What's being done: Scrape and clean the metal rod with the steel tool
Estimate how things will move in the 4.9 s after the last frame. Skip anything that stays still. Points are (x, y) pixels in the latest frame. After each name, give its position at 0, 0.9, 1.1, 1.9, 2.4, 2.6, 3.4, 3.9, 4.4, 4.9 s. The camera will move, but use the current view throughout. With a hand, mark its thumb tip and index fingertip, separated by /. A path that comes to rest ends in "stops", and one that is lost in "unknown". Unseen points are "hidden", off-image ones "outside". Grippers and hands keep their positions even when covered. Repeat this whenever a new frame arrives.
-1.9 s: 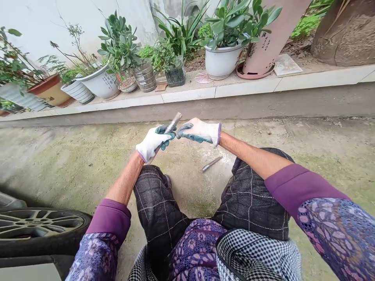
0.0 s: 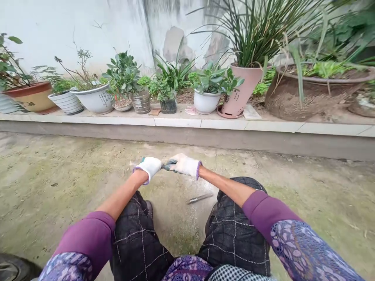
wire-wrapped rod: (156, 165) (182, 160) (168, 151) (166, 171) (164, 159) (170, 170) (179, 159) (169, 145) (178, 153) (166, 158)
shorter wire-wrapped rod: (200, 198) (195, 196) (193, 196) (192, 197) (185, 195) (185, 196) (187, 194) (185, 193) (189, 189) (191, 187)
left hand: (158, 167)/(159, 169) (181, 165)/(181, 168) (169, 154)/(170, 157) (164, 172)/(166, 173) (163, 159)/(164, 160) (165, 172)/(169, 174) (175, 162)/(177, 161) (172, 148)/(171, 151) (179, 158)/(180, 158) (166, 160)/(168, 161)
right hand: (169, 168)/(169, 170) (189, 160)/(187, 163) (182, 171)/(181, 174) (180, 170)/(181, 174) (178, 170)/(178, 173) (183, 159)/(181, 162) (189, 149)/(187, 151) (181, 162)/(179, 166) (190, 151)/(189, 153) (180, 155)/(180, 158)

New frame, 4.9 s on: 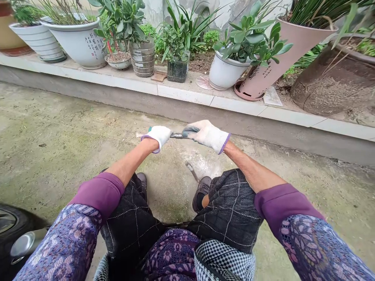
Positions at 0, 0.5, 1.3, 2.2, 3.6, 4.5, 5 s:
wire-wrapped rod: (166, 135) (172, 116) (173, 142) (178, 129) hidden (165, 132) (178, 126)
shorter wire-wrapped rod: (193, 172) (183, 181) (183, 177) (185, 176) (184, 176) (178, 181) (176, 181)
left hand: (166, 137)/(167, 139) (176, 123)/(178, 121) (170, 142)/(173, 144) (182, 136)/(186, 134) unknown
right hand: (185, 135)/(184, 138) (189, 141)/(186, 143) (196, 133)/(193, 134) (196, 134)/(191, 135) (187, 135)/(184, 137) (186, 137)/(183, 138) (195, 142)/(191, 142)

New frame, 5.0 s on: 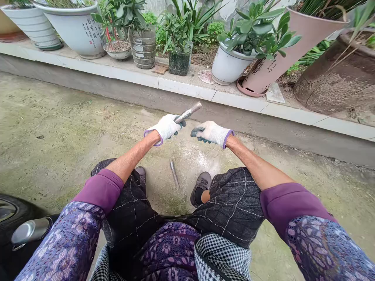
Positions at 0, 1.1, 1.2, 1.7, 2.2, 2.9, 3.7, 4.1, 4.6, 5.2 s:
wire-wrapped rod: (178, 119) (182, 117) (179, 113) (152, 105) (193, 142) (163, 136) (182, 144) (173, 136) (171, 124) (174, 118)
shorter wire-wrapped rod: (175, 175) (176, 176) (177, 175) (172, 171) (170, 166) (166, 168) (167, 168) (172, 164) stops
left hand: (181, 128)/(185, 126) (188, 120)/(188, 121) (183, 112)/(185, 113) (160, 111)/(159, 107) (194, 143)/(193, 143) (165, 141)/(167, 140) (180, 147)/(181, 146) (175, 140)/(177, 139) (171, 126)/(172, 126) (178, 122)/(178, 120)
right hand: (196, 136)/(191, 137) (193, 128)/(191, 129) (193, 131)/(190, 133) (202, 121)/(197, 122) (204, 127)/(201, 130) (192, 137)/(188, 139) (199, 130)/(195, 132) (204, 129)/(199, 132) (190, 142)/(183, 144) (196, 136)/(192, 139)

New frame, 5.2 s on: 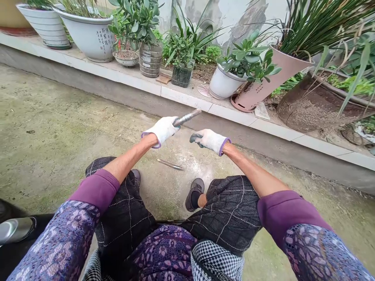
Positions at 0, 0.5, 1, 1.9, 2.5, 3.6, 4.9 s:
wire-wrapped rod: (175, 123) (178, 141) (170, 136) (173, 139) (178, 115) (180, 110) (193, 141)
left hand: (179, 127)/(179, 126) (176, 142)/(179, 143) (169, 137)/(171, 137) (170, 140)/(173, 140) (183, 115)/(187, 116) (176, 111)/(174, 110) (175, 137)/(178, 139)
right hand: (195, 142)/(190, 144) (199, 135)/(195, 137) (188, 143)/(185, 146) (192, 138)/(188, 139) (190, 136)/(184, 136) (182, 119)/(183, 120) (199, 148)/(191, 152)

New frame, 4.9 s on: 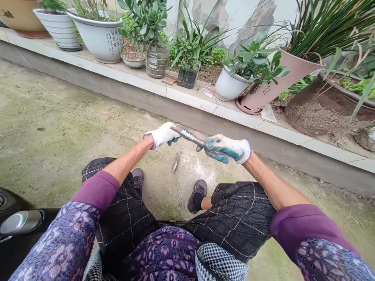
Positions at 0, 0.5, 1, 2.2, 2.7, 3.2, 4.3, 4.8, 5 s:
wire-wrapped rod: (197, 141) (208, 130) hidden (199, 132) (207, 123) (199, 154) (202, 129) (205, 139) (208, 121)
shorter wire-wrapped rod: (176, 162) (175, 162) (177, 163) (182, 166) (182, 167) (183, 172) stops
left hand: (180, 137)/(182, 139) (183, 142)/(187, 143) (179, 145)/(182, 144) (184, 139)/(188, 141) (185, 141)/(190, 143) (180, 144)/(184, 145) (183, 139)/(189, 140) stops
right hand: (203, 148)/(195, 152) (207, 136)/(210, 136) unknown

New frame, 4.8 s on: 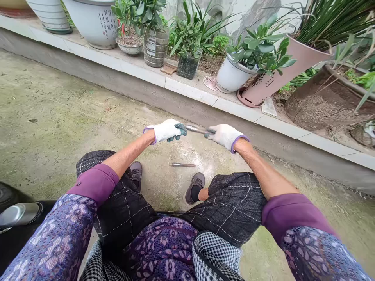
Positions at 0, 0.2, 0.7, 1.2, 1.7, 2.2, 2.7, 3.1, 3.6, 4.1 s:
wire-wrapped rod: (205, 132) (209, 113) (206, 135) (194, 153) (201, 131) (211, 115) (205, 136) (198, 137) (209, 115) (201, 147)
right hand: (207, 138)/(208, 139) (210, 123)/(208, 124) (207, 141)/(209, 141) (202, 155)/(203, 155) (206, 142)/(201, 142) (210, 123)/(211, 124) (205, 143)/(206, 142) (202, 145)/(200, 146) (209, 125)/(210, 124) (206, 151)/(208, 149)

